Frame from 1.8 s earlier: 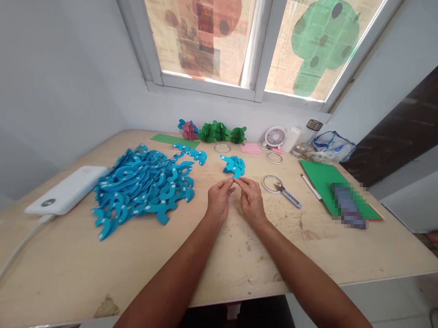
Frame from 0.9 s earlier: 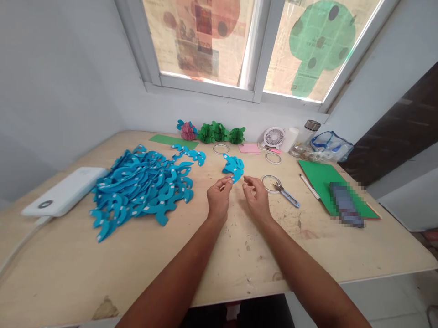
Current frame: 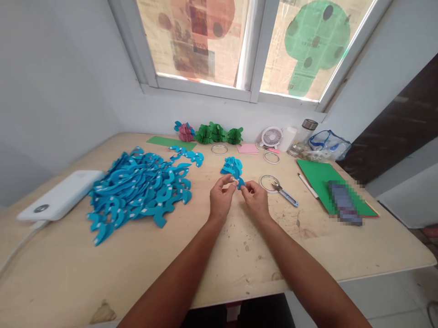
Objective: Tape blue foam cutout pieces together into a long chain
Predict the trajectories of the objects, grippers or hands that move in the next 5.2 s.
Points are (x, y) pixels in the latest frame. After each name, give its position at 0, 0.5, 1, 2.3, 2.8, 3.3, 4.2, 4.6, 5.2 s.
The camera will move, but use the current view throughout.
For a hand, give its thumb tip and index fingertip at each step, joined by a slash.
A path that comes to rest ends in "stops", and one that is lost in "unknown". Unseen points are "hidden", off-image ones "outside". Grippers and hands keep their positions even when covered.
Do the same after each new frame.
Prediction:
blue curved foam cutout: (240, 182) (232, 184) (226, 188) (233, 190) (239, 195) (235, 199) (237, 201) stops
left hand: (236, 183)/(232, 175) (232, 184)/(233, 178) (226, 184)/(230, 181) (234, 182)/(234, 184) (243, 188)/(241, 189) (238, 187)/(239, 185) (239, 192)/(241, 190) stops

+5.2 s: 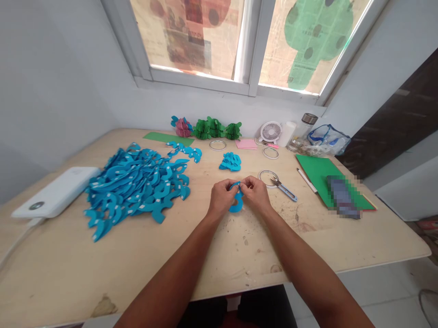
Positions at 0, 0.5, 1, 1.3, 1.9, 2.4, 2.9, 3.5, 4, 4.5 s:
blue curved foam cutout: (237, 198) (236, 198) (236, 197) (236, 196) (236, 195) (233, 193) (229, 191) (232, 191) (228, 188) (231, 186)
left hand: (239, 188)/(241, 187) (239, 187)/(240, 187) (238, 186)/(239, 186) (239, 185)/(239, 185) (240, 184)/(240, 184) (238, 182)/(237, 183) (234, 179)/(233, 181) (235, 180)/(233, 181) (226, 176)/(226, 178) (232, 178)/(230, 173)
right hand: (242, 186)/(241, 189) (241, 186)/(240, 188) (242, 184)/(239, 187) (242, 184)/(238, 186) (242, 183)/(242, 186) (247, 179)/(244, 181) (243, 182)/(239, 183) (243, 184)/(241, 185) (239, 184)/(238, 186) (237, 188)/(236, 190)

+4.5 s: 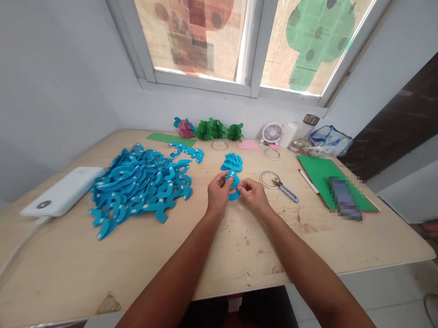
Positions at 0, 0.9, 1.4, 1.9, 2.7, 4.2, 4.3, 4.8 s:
left hand: (234, 178)/(232, 173) (238, 183)/(238, 183) (241, 182)/(239, 182) (241, 183)/(240, 183) (240, 186)/(237, 180) (238, 183)/(234, 176) stops
right hand: (239, 189)/(238, 191) (242, 184)/(242, 186) (242, 186)/(242, 188) (243, 185)/(242, 188) (243, 187)/(242, 189) (246, 181)/(244, 182) stops

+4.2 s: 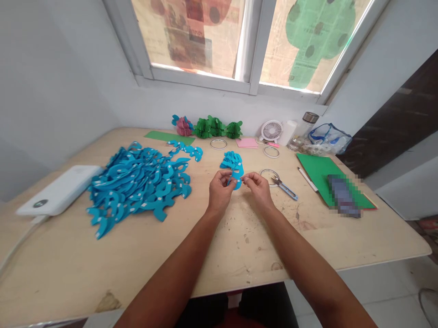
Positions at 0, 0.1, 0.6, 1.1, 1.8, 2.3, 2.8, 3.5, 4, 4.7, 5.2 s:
left hand: (237, 181)/(233, 174) (237, 182)/(233, 174) (237, 181)/(233, 175) (236, 182)/(232, 176) (236, 181)/(231, 176) (237, 181)/(232, 176) (239, 181)/(232, 177) (239, 181)/(232, 177) (241, 183)/(233, 175) (234, 182)/(226, 177) (233, 179)/(224, 177)

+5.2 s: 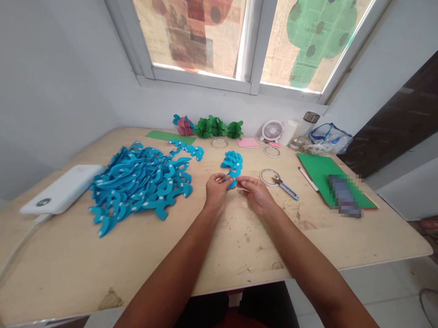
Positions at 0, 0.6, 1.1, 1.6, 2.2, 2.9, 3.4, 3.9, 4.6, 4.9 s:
blue curved foam cutout: (233, 178) (233, 178) (244, 176) (244, 179) (241, 181) (228, 179) (148, 183) hidden hidden hidden
left hand: (234, 179)/(225, 176) (234, 178)/(226, 177) (240, 182)/(233, 177) (242, 180)/(242, 176) (240, 179)/(239, 180) (229, 176)/(229, 178) (155, 183)/(148, 179) (229, 174)/(229, 173) (241, 175)/(242, 172) (248, 185)/(247, 177)
right hand: (241, 183)/(237, 179) (242, 183)/(238, 178) (241, 182)/(244, 184) (245, 182)/(247, 184) (243, 179)/(244, 185) (247, 177)/(245, 178) (243, 184)/(239, 182) (251, 180)/(246, 176) (254, 174)/(253, 171) (250, 176)/(247, 181)

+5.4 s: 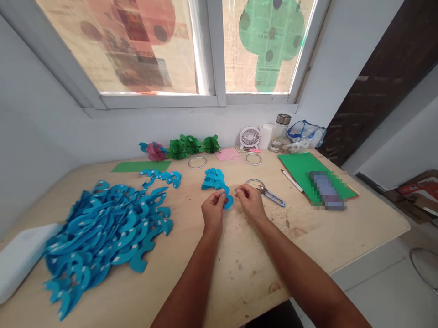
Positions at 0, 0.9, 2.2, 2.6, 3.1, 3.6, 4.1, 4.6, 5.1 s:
right hand: (237, 191)/(235, 194) (263, 188)/(263, 189) (264, 188)/(263, 188) (264, 190)/(262, 188) (265, 189)/(262, 189) (265, 189)/(264, 189) (266, 188)/(264, 187) (264, 188)/(264, 190) (264, 183)/(263, 185)

